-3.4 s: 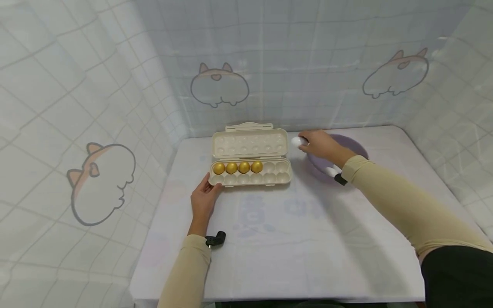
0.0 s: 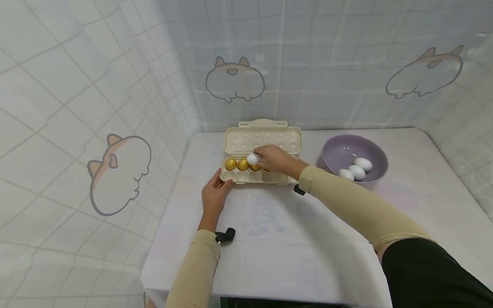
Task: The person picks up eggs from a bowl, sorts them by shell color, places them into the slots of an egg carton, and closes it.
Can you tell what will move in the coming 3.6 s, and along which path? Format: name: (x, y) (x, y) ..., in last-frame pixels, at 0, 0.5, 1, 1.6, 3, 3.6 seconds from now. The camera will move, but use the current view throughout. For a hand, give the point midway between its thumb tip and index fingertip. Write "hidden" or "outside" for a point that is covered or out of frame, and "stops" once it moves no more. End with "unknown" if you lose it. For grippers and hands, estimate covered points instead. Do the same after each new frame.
white egg: (253, 159) (246, 162) (238, 168) (233, 173) (228, 175) (229, 175)
right hand: (248, 161) (241, 164) (232, 169) (228, 175) (224, 175) (252, 153)

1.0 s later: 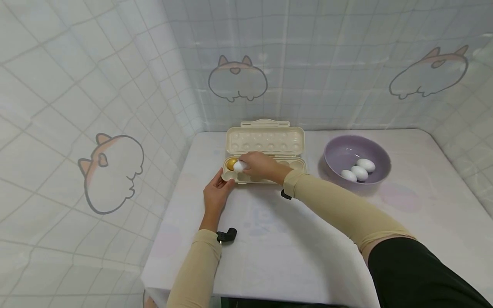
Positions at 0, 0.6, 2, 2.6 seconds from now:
white egg: (240, 167) (235, 173) (229, 174) (231, 174)
right hand: (234, 168) (229, 174) (226, 174) (254, 153)

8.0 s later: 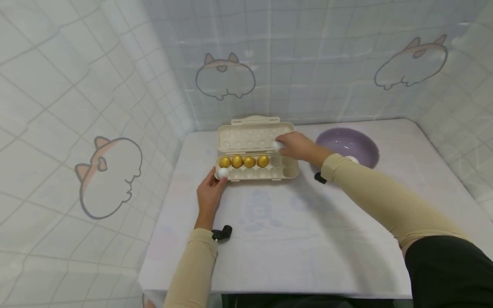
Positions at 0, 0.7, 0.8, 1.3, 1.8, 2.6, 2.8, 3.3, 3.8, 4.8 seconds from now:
white egg: (279, 145) (264, 150) (262, 151) (254, 156) (244, 162) (235, 170) stops
right hand: (272, 146) (258, 152) (256, 152) (246, 158) (237, 163) (229, 171) (228, 171) (229, 171) (234, 167) (294, 144)

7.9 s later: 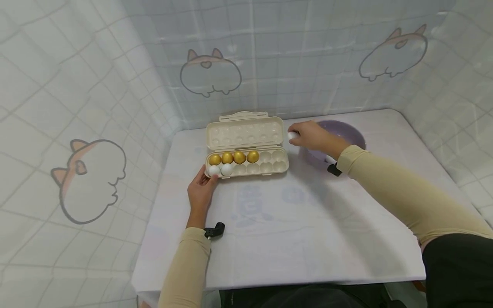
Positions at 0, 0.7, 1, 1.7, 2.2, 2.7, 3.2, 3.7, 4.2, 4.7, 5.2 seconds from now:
white egg: (293, 136) (280, 140) (275, 143) (266, 146) (262, 148) (253, 152) (240, 161) (236, 167) (238, 168) stops
right hand: (283, 136) (271, 141) (265, 144) (256, 147) (251, 150) (242, 153) (229, 162) (225, 168) (228, 169) (233, 164) (261, 143)

